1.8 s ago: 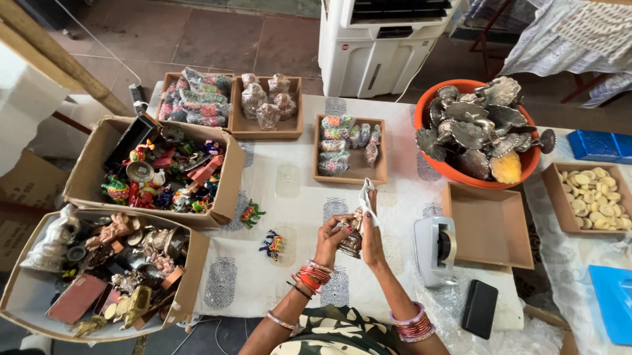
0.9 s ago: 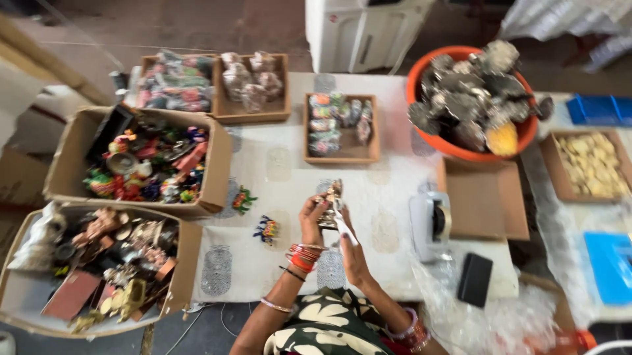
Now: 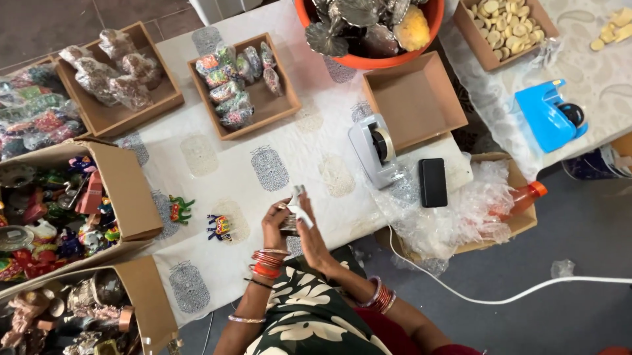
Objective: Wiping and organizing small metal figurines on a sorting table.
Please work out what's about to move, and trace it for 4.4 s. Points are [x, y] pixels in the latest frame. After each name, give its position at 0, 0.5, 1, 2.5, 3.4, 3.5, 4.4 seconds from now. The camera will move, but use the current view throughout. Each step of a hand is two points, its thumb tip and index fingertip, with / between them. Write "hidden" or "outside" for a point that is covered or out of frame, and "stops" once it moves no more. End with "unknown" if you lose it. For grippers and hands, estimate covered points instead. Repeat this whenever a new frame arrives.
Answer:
small metal figurine: [291, 217] [289, 212] [290, 207] [291, 203] [288, 205] stops
white wiping cloth: [298, 208] [300, 210] [304, 207] [305, 205] [303, 208] [303, 208] [303, 228]
right hand: [304, 219]/[306, 194] [301, 221]/[302, 197] [305, 218]/[308, 194] [305, 215]/[310, 192] [304, 217]/[307, 193] [303, 217]/[306, 193] [346, 249]/[338, 228]

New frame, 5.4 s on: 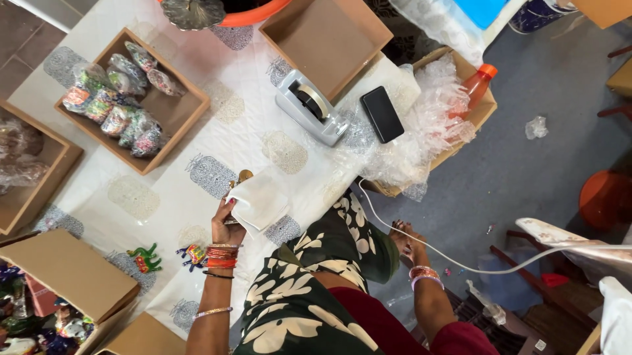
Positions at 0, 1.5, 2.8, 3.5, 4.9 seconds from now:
small metal figurine: [236, 190] [232, 195] [214, 225] [215, 209] [217, 209]
white wiping cloth: [259, 200] [253, 203] [237, 225] [241, 214] [203, 196]
left hand: [232, 202]/[236, 188] [229, 204]/[232, 190] [213, 234]/[214, 219] [214, 222]/[217, 205] [207, 210]/[204, 202]
right hand: [402, 224]/[403, 231] [392, 222]/[392, 233] [391, 211]/[395, 220] [354, 218]/[351, 212] [207, 211]/[198, 178]

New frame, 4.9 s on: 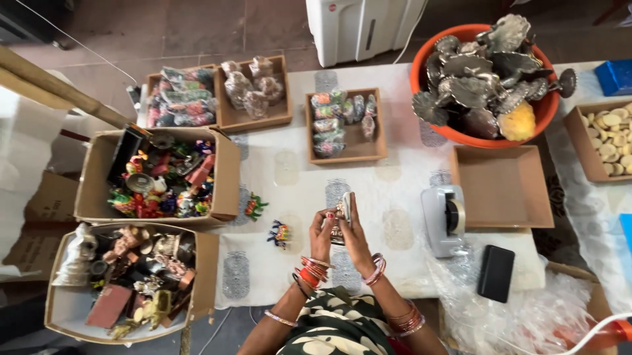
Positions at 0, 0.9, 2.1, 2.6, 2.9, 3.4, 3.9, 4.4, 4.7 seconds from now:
small metal figurine: [338, 223] [344, 213] [359, 219] [356, 221] [353, 214] [366, 219] [371, 218] [371, 220] [351, 216]
white wiping cloth: [348, 207] [354, 214] [368, 200] [368, 207] [365, 214] [379, 197] [379, 192] [377, 191] [364, 226]
left hand: [333, 217]/[335, 211] [339, 212]/[341, 203] [354, 215]/[355, 206] [350, 216]/[351, 207] [347, 211]/[348, 203] [358, 213]/[359, 204] [364, 210]/[365, 203] [364, 211]/[365, 204] [344, 207]/[345, 202]
right hand: [343, 218]/[353, 195] [354, 233]/[354, 211] [369, 213]/[369, 190] [369, 223]/[366, 201] [371, 233]/[365, 211] [380, 214]/[373, 200] [383, 203]/[372, 193] [381, 207]/[373, 198] [371, 236]/[363, 227]

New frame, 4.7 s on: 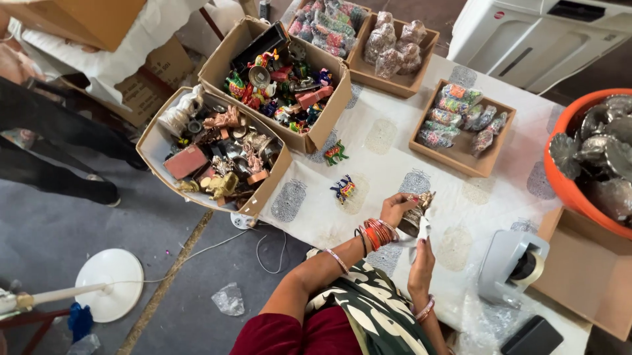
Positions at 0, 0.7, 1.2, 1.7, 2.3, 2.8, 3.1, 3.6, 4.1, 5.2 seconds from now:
small metal figurine: [415, 214] [391, 224] [398, 222] [400, 220] [397, 213] [408, 215] [408, 218] [403, 216] [395, 223] [378, 204]
white wiping cloth: [423, 230] [401, 229] [411, 229] [413, 223] [403, 219] [418, 219] [413, 239] [416, 223] [411, 230] [391, 201]
left hand: [414, 203]/[417, 199] [393, 212]/[395, 208] [395, 214]/[401, 211] [394, 213]/[402, 211] [391, 207]/[397, 202] [403, 219]/[407, 203] [387, 208]/[393, 197] [389, 212]/[385, 203] [384, 217]/[388, 215] [375, 194]/[379, 189]
right hand: [425, 242]/[419, 231] [398, 242]/[398, 232] [413, 239]/[407, 230] [412, 231]/[417, 221] [399, 228]/[412, 211] [416, 227]/[411, 221] [424, 234]/[417, 230] [418, 229]/[412, 225] [410, 236]/[407, 229] [382, 224]/[379, 210]

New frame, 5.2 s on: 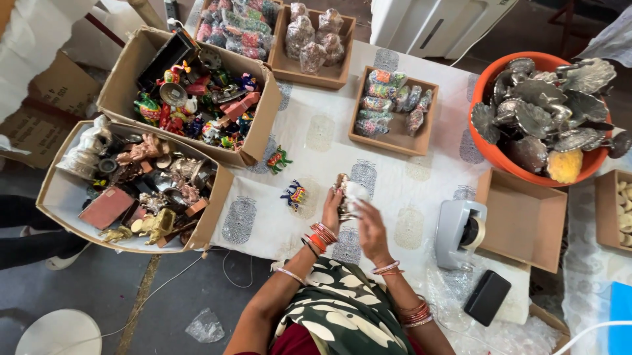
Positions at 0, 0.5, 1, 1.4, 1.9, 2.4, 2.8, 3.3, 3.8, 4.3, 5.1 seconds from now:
small metal figurine: [344, 198] [349, 191] [359, 184] [357, 189] [359, 195] [360, 201] [356, 202] [358, 201] [358, 200] [363, 206] [358, 204]
white wiping cloth: [357, 195] [361, 193] [370, 200] [370, 192] [373, 199] [377, 213] [369, 196] [371, 201] [372, 195] [371, 183] [371, 196]
left hand: [339, 189]/[341, 182] [343, 185]/[345, 178] [354, 184]/[355, 174] [351, 184]/[351, 175] [351, 189]/[353, 181] [342, 191]/[360, 189] [344, 193]/[362, 192] [346, 193]/[357, 188] [348, 193]/[356, 187] [355, 193]/[366, 190] [351, 190]/[362, 185]
right hand: [353, 220]/[347, 207] [363, 217]/[357, 208] [371, 217]/[364, 206] [375, 212]/[372, 202] [379, 216]/[378, 206] [378, 226]/[380, 214] [362, 219]/[360, 201] [366, 228]/[370, 209] [368, 216]/[370, 197] [370, 201]/[374, 181] [371, 221]/[372, 202]

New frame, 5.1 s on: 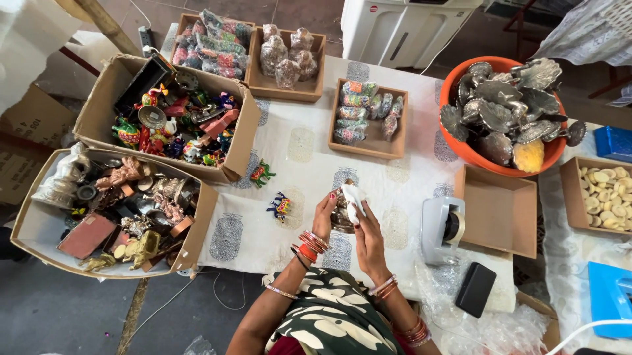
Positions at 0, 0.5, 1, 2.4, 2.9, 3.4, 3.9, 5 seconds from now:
small metal figurine: [342, 209] [340, 210] [339, 213] [341, 206] [339, 204] [344, 211] [346, 218] [358, 219]
white wiping cloth: [354, 199] [351, 195] [347, 187] [357, 203] [353, 199] [356, 200] [354, 191] [368, 190]
left hand: [334, 195]/[344, 190] [333, 192]/[345, 192] [334, 196]/[345, 193] [332, 197]/[339, 187] [330, 194]/[336, 186] [336, 199]/[344, 192] [340, 200]/[348, 196] [354, 202]/[359, 200]
right hand: [355, 223]/[355, 205] [354, 220]/[353, 203] [347, 210]/[345, 192] [355, 216]/[356, 201] [350, 220]/[354, 203] [356, 220]/[355, 204] [357, 212]/[361, 189] [369, 208]/[370, 189]

